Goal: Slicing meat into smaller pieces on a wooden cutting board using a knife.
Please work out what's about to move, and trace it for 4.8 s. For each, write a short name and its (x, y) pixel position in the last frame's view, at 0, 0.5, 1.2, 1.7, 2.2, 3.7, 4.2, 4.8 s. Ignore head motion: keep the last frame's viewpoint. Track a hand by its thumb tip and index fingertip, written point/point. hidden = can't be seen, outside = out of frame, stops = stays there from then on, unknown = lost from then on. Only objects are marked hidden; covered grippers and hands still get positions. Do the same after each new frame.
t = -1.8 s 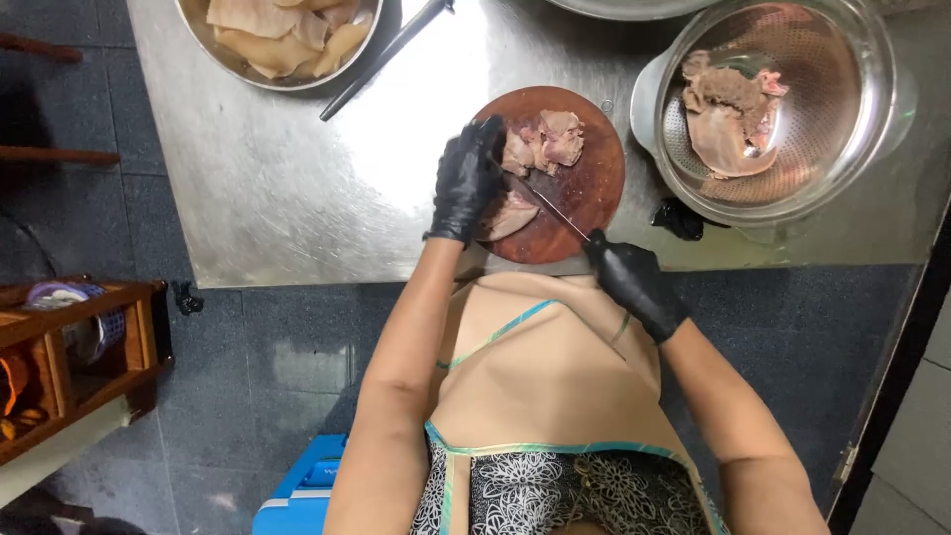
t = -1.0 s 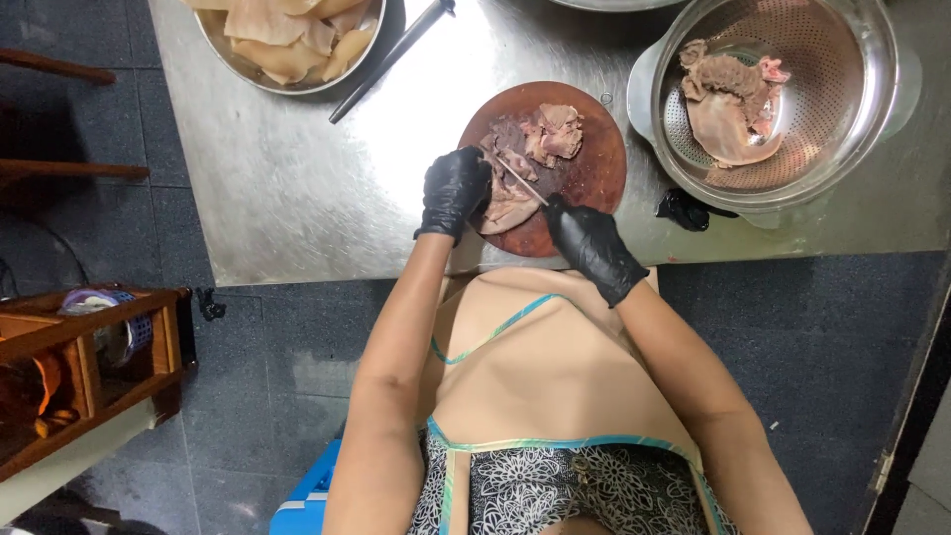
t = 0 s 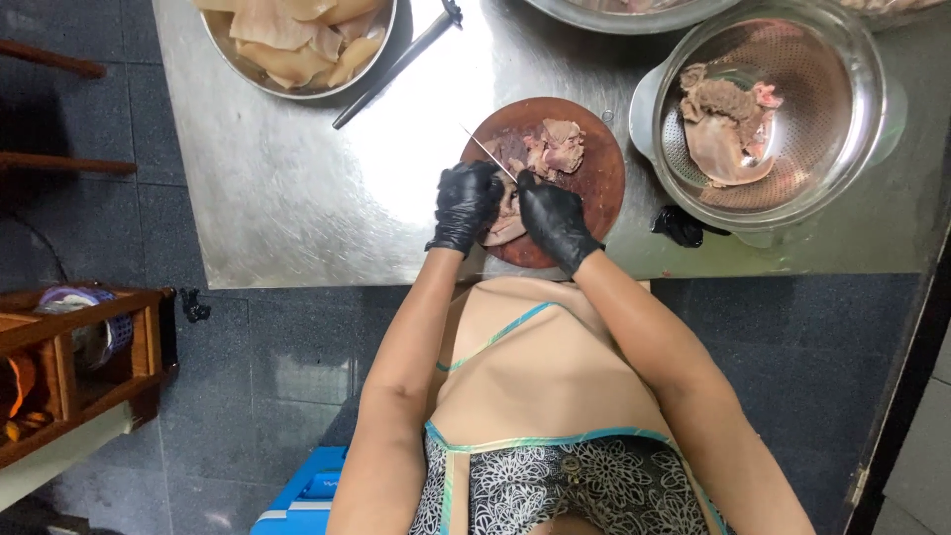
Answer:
kitchen knife: (499, 163) (582, 203) (599, 205) (563, 205) (550, 202) (505, 160) (561, 199) (635, 217)
chunk of cooked meat: (510, 174) (536, 163) (546, 147) (529, 176) (519, 177) (506, 150) (477, 149) hidden
left hand: (500, 175)/(501, 174) (535, 206)/(529, 126) (558, 151)/(565, 133) (513, 191)/(518, 143) (511, 185)/(508, 168) (519, 189)/(512, 177) (472, 157)/(465, 141) (555, 179)/(562, 166)
right hand: (525, 199)/(524, 175) (599, 243)/(611, 223) (601, 244)/(614, 235) (571, 237)/(583, 227) (563, 231)/(569, 222) (542, 184)/(532, 162) (600, 235)/(596, 210) (636, 258)/(650, 250)

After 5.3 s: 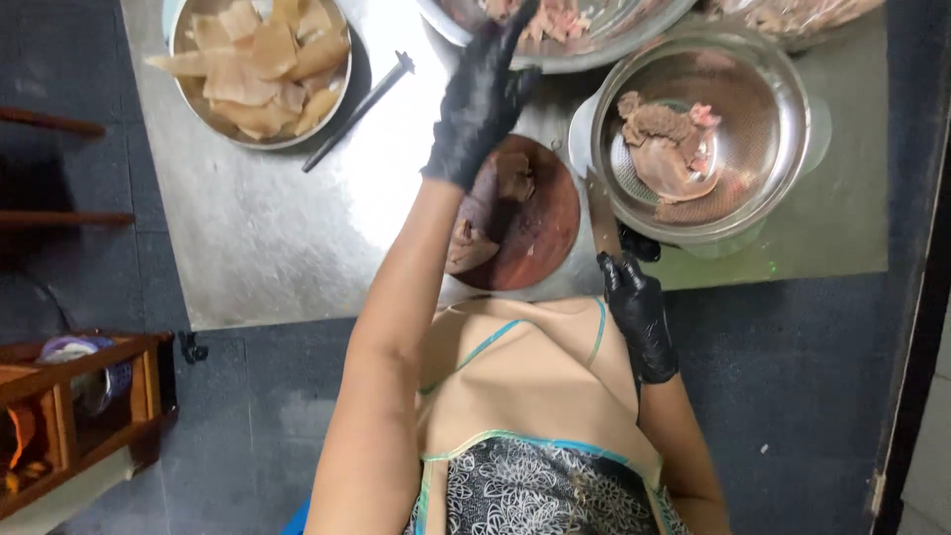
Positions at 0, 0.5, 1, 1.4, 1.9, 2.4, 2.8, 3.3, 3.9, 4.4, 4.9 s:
kitchen knife: (603, 226) (551, 230) (528, 210) (494, 197) (525, 228) (547, 217) (518, 231) (498, 208) (538, 243) (508, 232) (476, 206)
bunch of pinkish meat pieces: (514, 175) (503, 176) (489, 190) (491, 187) (501, 187) stops
left hand: (530, 68)/(529, 7) (503, 170)/(499, 168) (486, 183)/(478, 192) (500, 214)/(492, 194) (446, 166)/(447, 160) (490, 230)/(484, 210) (495, 206)/(484, 196) (498, 210)/(490, 198) (484, 209)/(470, 192) (484, 225)/(472, 213) (481, 226)/(469, 219)
right hand: (605, 266)/(610, 257) (559, 272)/(563, 262) (537, 240)/(547, 236) (507, 228)/(518, 226) (540, 261)/(554, 251) (549, 247)/(561, 253) (542, 265)/(549, 244) (517, 242)/(518, 217) (572, 294)/(564, 269) (536, 262)/(533, 241) (508, 242)/(498, 210)

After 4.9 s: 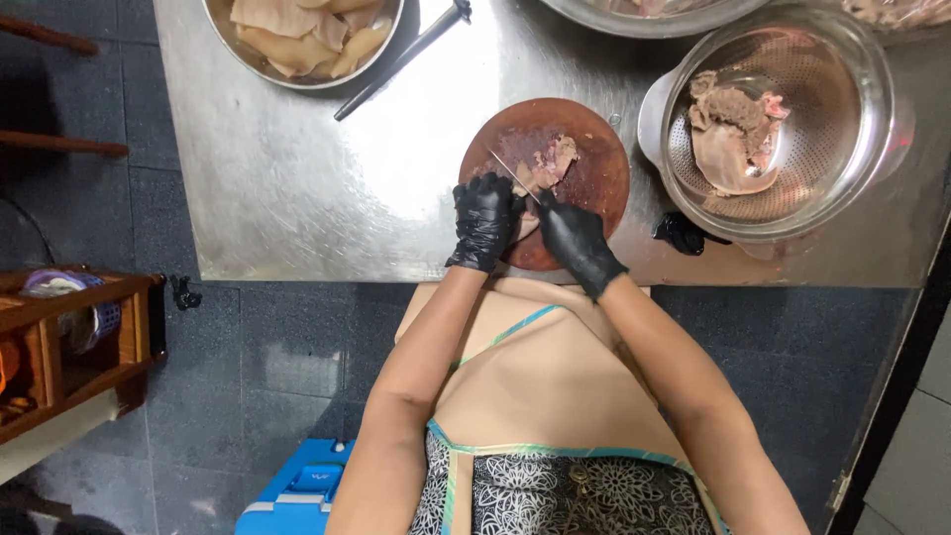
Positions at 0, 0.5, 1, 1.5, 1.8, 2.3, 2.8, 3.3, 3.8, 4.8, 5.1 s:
kitchen knife: (517, 178) (594, 236) (626, 232) (589, 202) (603, 204) (620, 208) (622, 207) (591, 203) (569, 205) (581, 213) (617, 212)
bunch of pinkish meat pieces: (551, 160) (551, 160) (551, 160) (551, 160) (551, 160) (549, 165) (557, 158) (548, 166) (559, 158) (564, 159) (570, 157)
left hand: (522, 200)/(510, 192) (536, 203)/(543, 133) (501, 146)/(497, 161) (515, 181)/(512, 170) (518, 170)/(518, 139) (546, 165)/(552, 151) unknown
right hand: (546, 220)/(540, 185) (624, 278)/(630, 254) (636, 273)/(636, 278) (597, 244)/(607, 236) (603, 243)/(617, 234) (621, 240)/(632, 236) (622, 246)/(627, 249) (598, 250)/(610, 232) (584, 241)/(591, 227) (597, 251)/(615, 248) (622, 262)/(642, 252)

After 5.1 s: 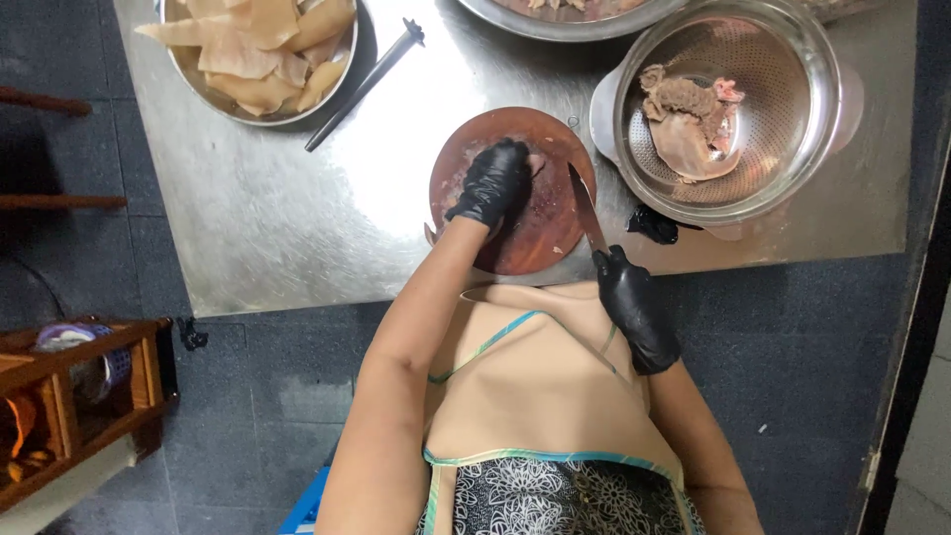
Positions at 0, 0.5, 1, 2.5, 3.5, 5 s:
kitchen knife: (585, 213) (541, 195) (521, 163) (566, 193) (561, 213) (537, 227)
large piece of cooked meat: (450, 218) (450, 218) (450, 218) (450, 218) (495, 209) (464, 210)
left hand: (537, 164)/(530, 165) (536, 173)/(524, 164) (523, 177)/(514, 172) (518, 126)/(490, 80) (487, 212)/(468, 180) (480, 205)/(461, 182)
right hand: (595, 260)/(614, 248) (554, 224)/(560, 230) (536, 197)/(542, 180) (573, 234)/(581, 231) (565, 256)/(576, 244) (564, 267)/(567, 255)

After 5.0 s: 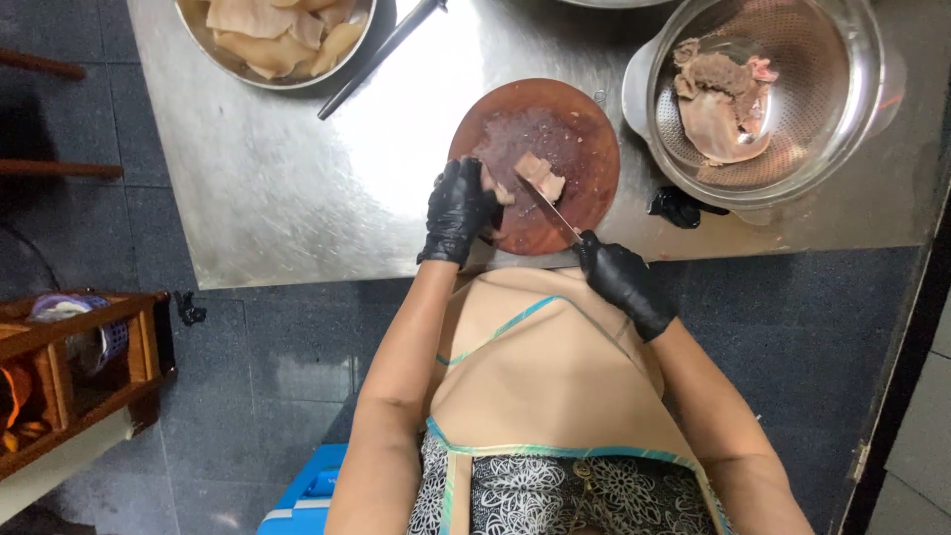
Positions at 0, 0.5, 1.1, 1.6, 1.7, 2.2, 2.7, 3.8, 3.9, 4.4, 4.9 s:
kitchen knife: (554, 211) (604, 194) (560, 190) (530, 145) (517, 127) (567, 185) (547, 191) (564, 191) (560, 200) (567, 186) (558, 205)
large piece of cooked meat: (495, 187) (543, 161) (541, 152) (536, 147) (534, 143) (521, 161) (525, 159) (510, 165) (512, 168) (513, 165) (514, 161)
left hand: (500, 185)/(481, 161) (549, 182)/(541, 157) (539, 172)/(529, 152) (536, 181)/(532, 157) (533, 176)/(529, 152) (533, 183)/(498, 139) (522, 188)/(512, 171) (526, 188)/(508, 155) (523, 196)/(504, 164) (524, 174)/(518, 156) (518, 169)/(505, 144)
right hand: (582, 253)/(584, 241) (613, 243)/(621, 228) (587, 229)/(589, 207) (552, 176)/(555, 157) (547, 167)/(550, 148) (588, 223)/(589, 203) (574, 225)/(574, 211) (579, 238)/(587, 221) (577, 244)/(586, 216) (584, 233)/(595, 214) (574, 235)/(579, 228)

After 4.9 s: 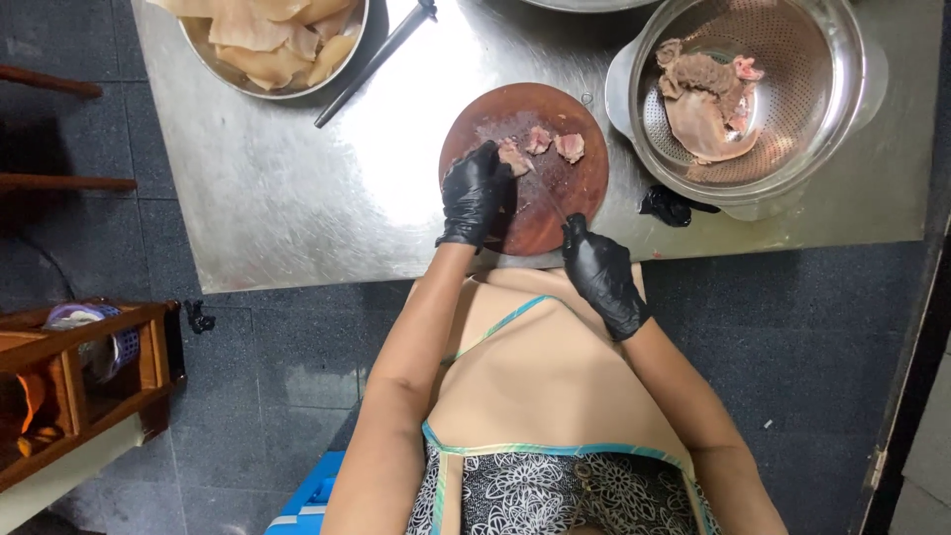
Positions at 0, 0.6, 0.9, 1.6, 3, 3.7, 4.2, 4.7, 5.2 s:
kitchen knife: (553, 199) (542, 198) (538, 196) (537, 194) (540, 192) (524, 180) (535, 167) (516, 193) (505, 170)
large piece of cooked meat: (510, 158) (507, 153) (506, 154) (506, 154) (488, 153) (486, 156) (492, 141) (492, 152) (493, 155)
small meat slice: hidden hidden hidden hidden (517, 153) (517, 153) (515, 131) stops
left hand: (513, 165)/(500, 141) (515, 164)/(503, 155) (512, 155)/(503, 157) (512, 155)/(502, 157) (481, 146)/(479, 146) (498, 178)/(484, 172) (495, 158)/(486, 129) (493, 168)/(484, 160) (486, 166)/(479, 156)
right hand: (569, 228)/(575, 223) (566, 233)/(570, 215) (561, 232)/(564, 212) (559, 230)/(562, 215) (569, 235)/(569, 211) (539, 204)/(555, 197) (547, 202)/(552, 194) (539, 216)/(545, 212) (526, 204)/(530, 189)

